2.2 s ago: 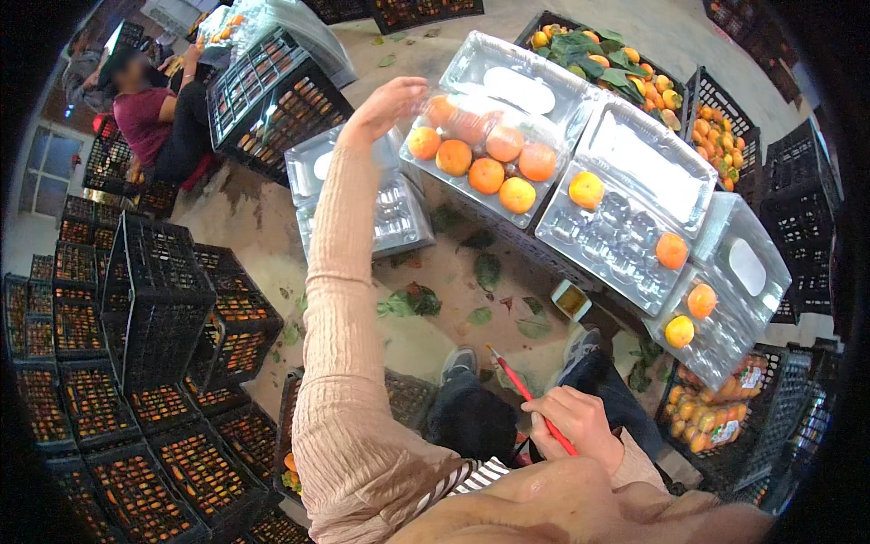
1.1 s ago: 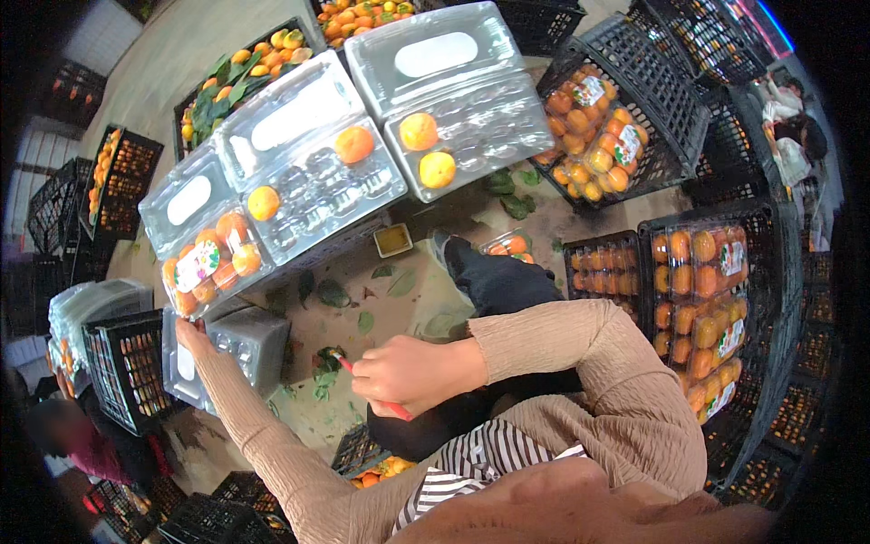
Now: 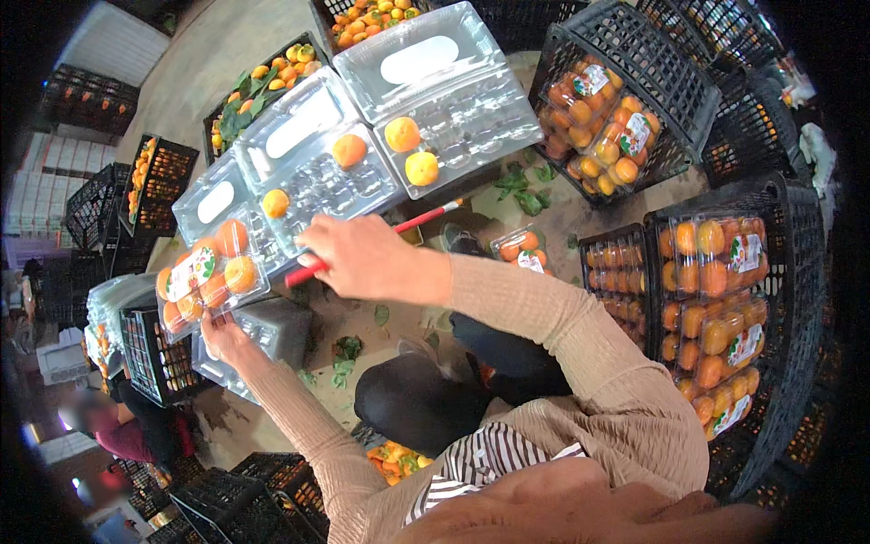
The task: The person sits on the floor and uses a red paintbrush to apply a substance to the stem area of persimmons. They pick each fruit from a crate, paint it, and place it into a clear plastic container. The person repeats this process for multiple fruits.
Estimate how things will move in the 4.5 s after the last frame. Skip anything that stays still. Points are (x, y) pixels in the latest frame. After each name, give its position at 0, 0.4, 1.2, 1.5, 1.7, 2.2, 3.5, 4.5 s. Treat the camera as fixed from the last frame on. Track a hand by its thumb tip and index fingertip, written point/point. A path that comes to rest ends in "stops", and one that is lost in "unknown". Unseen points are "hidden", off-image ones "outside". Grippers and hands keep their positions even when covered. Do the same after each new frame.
red paintbrush: (374, 241) (376, 218) (503, 202) (575, 278) hidden hidden (594, 248) (385, 246)
labeled clear clamshell of persimmons: (208, 276) (270, 214) (381, 210) (524, 198) (591, 229) (676, 287) (719, 251) (719, 251)
left hand: (205, 308)/(200, 298) (246, 272)/(246, 266) (319, 250)/(320, 231) (465, 241)/(442, 188) (556, 295)/(525, 205) (674, 293)/(676, 239) (551, 229)/(547, 230) (373, 232)/(385, 230)
right hand: (316, 274)/(307, 246) (348, 251)/(361, 246) (500, 216)/(471, 206) (550, 318)/(533, 269) (585, 349)/(580, 295) (562, 282)/(555, 255) (607, 235)/(591, 229) (636, 165)/(614, 155)

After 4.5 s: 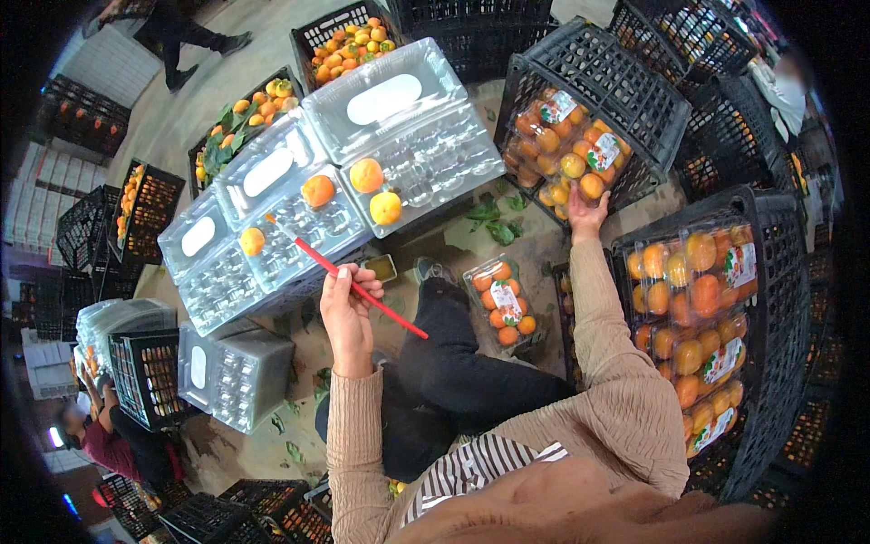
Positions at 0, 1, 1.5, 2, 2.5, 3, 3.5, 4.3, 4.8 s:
red paintbrush: (353, 284) (345, 284) (340, 280) (352, 278) (409, 292) (395, 373) (396, 371) (451, 335) (622, 362)
labeled clear clamshell of persimmons: (546, 122) (546, 122) (545, 118) (547, 133) (541, 256) (450, 353) (448, 344) (529, 347) (687, 387)
left hand: (341, 271)/(353, 268) (332, 272)/(345, 268) (328, 270)/(340, 267) (336, 262)/(349, 258) (438, 285)/(447, 270) (431, 369)/(424, 367) (431, 366)/(427, 369) (471, 349)/(475, 330) (630, 383)/(637, 351)
right hand: (610, 190)/(587, 181) (538, 147)/(535, 145) (563, 126)/(547, 130) (572, 147)/(564, 142) (596, 305)/(563, 284) (551, 368)/(518, 326) (546, 357)/(513, 323) (522, 434)/(503, 372) (652, 436)/(656, 395)

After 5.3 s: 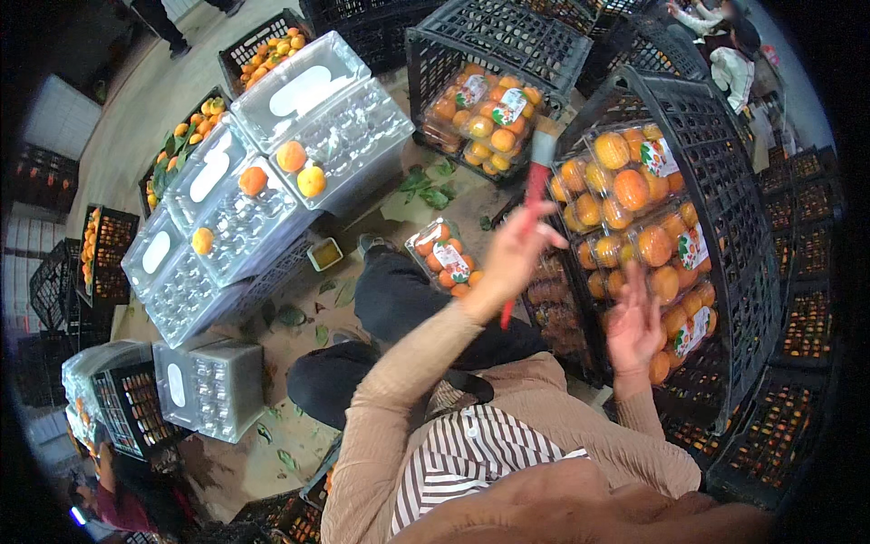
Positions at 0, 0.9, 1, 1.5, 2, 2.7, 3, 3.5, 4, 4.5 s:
red paintbrush: (525, 228) (277, 274) (280, 270) (292, 261) (298, 261) (296, 259) (293, 264) (281, 285) (315, 265) (323, 243)
labeled clear clamshell of persimmons: (502, 120) (503, 121) (499, 113) (461, 90) stops
left hand: (546, 228)/(550, 201) (270, 258)/(275, 245) (276, 255)/(281, 242) (290, 247)/(296, 238) (295, 248)/(302, 242) (293, 249)/(299, 243) (292, 253)/(299, 246) (262, 271)/(275, 256) (278, 264)/(300, 246) (288, 263)/(314, 261)
right hand: (659, 297)/(641, 265) (510, 134)/(512, 136) (504, 132)/(505, 132) (470, 110)/(471, 116) (469, 135)/(473, 133) (467, 120)/(461, 122) (462, 133)/(459, 134) (470, 259)/(477, 254) (360, 285)/(343, 243) (354, 236)/(326, 235)

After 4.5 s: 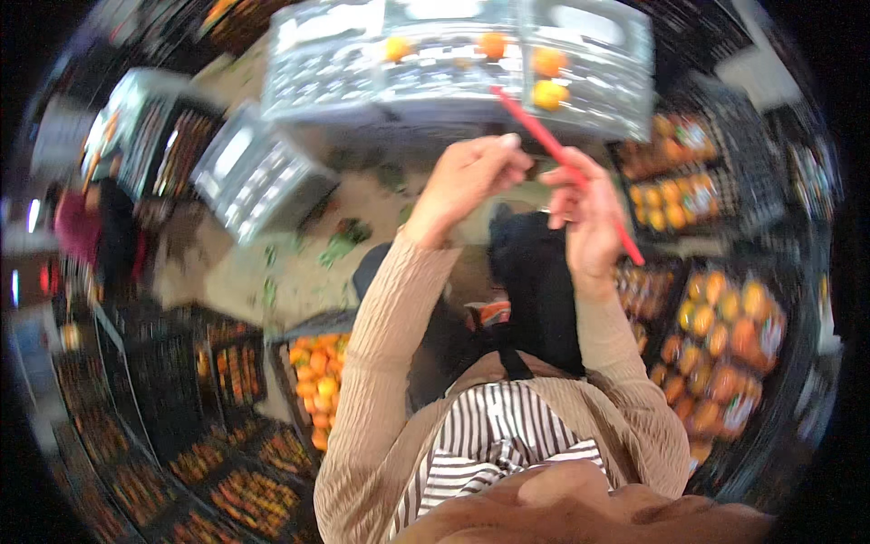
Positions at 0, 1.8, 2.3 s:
red paintbrush: (560, 156) (401, 221) (401, 221)
left hand: (508, 140)/(522, 159) (290, 352)/(301, 327) (295, 334)/(301, 311)
right hand: (599, 179)/(565, 152) (411, 206)/(402, 208) (401, 213)/(395, 216)

